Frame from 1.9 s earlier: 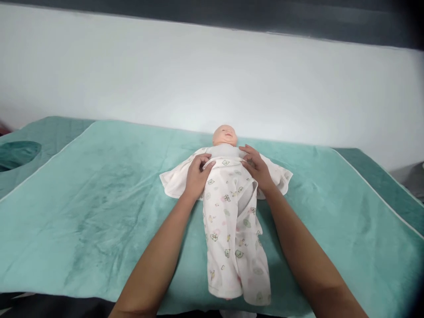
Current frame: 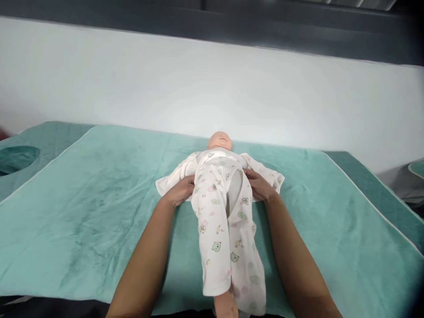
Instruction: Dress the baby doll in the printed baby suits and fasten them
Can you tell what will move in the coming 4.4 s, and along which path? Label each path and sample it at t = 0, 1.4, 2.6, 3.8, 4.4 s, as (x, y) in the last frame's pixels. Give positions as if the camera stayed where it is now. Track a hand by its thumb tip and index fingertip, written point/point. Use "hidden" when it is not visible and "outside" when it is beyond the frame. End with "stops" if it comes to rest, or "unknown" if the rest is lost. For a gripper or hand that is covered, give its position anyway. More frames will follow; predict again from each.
left hand: (205, 191)/(210, 185) (205, 177)/(206, 169) (212, 154)/(213, 152) (207, 154)/(207, 156) (202, 154)/(202, 155)
right hand: (240, 182)/(238, 176) (240, 173)/(242, 177) (228, 164)/(232, 162) (240, 170)/(244, 175) (235, 153)/(236, 156)

